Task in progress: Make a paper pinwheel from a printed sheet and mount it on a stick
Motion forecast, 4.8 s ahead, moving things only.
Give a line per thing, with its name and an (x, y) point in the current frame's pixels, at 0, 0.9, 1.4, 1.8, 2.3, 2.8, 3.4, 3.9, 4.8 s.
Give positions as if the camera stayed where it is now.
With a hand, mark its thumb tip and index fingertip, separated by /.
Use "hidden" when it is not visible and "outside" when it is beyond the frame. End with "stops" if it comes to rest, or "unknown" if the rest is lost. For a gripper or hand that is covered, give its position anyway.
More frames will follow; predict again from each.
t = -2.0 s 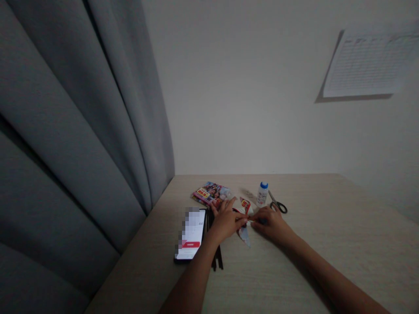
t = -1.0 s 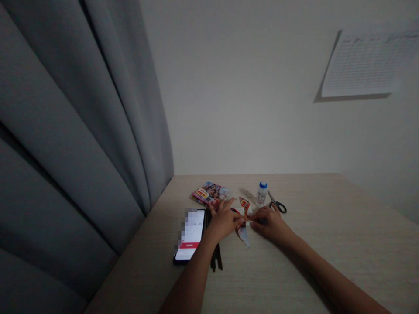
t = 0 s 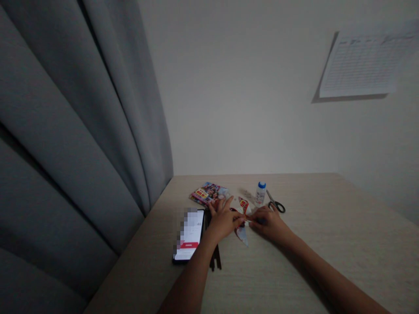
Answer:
printed paper pinwheel: (245, 219) (244, 221) (244, 221) (244, 222) (243, 224) (244, 224) (243, 223) (240, 225) (238, 225)
left hand: (244, 220)/(245, 218) (244, 223)/(246, 220) (244, 223)/(245, 221) (245, 224)/(246, 220) (238, 221)/(241, 214) (237, 221)/(240, 210) (237, 222)/(239, 209) (236, 222)/(234, 213) (239, 222)/(232, 213)
right hand: (251, 224)/(248, 222) (253, 225)/(248, 222) (253, 225)/(248, 223) (254, 226)/(249, 224) (257, 224)/(247, 223) (265, 201)/(268, 196) (263, 200)/(267, 190) (267, 201)/(269, 196) (248, 227)/(241, 223)

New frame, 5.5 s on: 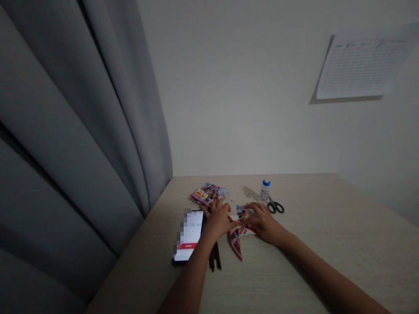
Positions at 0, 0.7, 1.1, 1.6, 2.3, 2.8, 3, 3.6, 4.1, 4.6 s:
left hand: (238, 222)/(230, 213) (234, 223)/(229, 211) (232, 221)/(227, 209) (230, 220)/(226, 211) (230, 219)/(227, 211) (236, 210)/(238, 208) (239, 212)/(241, 211) stops
right hand: (248, 227)/(240, 225) (247, 227)/(239, 224) (248, 211)/(242, 211) (237, 201)/(234, 200) (235, 200)/(234, 201) (245, 208)/(242, 209) (246, 210)/(244, 211) stops

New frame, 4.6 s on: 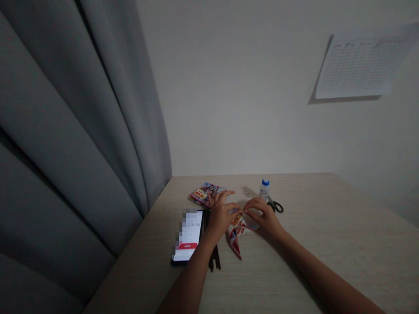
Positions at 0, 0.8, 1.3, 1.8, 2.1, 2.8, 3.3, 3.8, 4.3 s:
printed paper pinwheel: (236, 224) (237, 224) (237, 224) (239, 217) (239, 216) (239, 215) stops
left hand: (241, 211)/(241, 210) (233, 211)/(233, 212) (232, 221)/(229, 217) (233, 215)/(231, 210) (234, 215)/(232, 209) (236, 216)/(236, 212) (237, 216)/(238, 212) (237, 217)/(238, 213) (241, 218)/(237, 211)
right hand: (246, 211)/(244, 212) (246, 211)/(245, 212) (244, 219)/(242, 218) (243, 220)/(241, 220) (243, 219)/(242, 220) stops

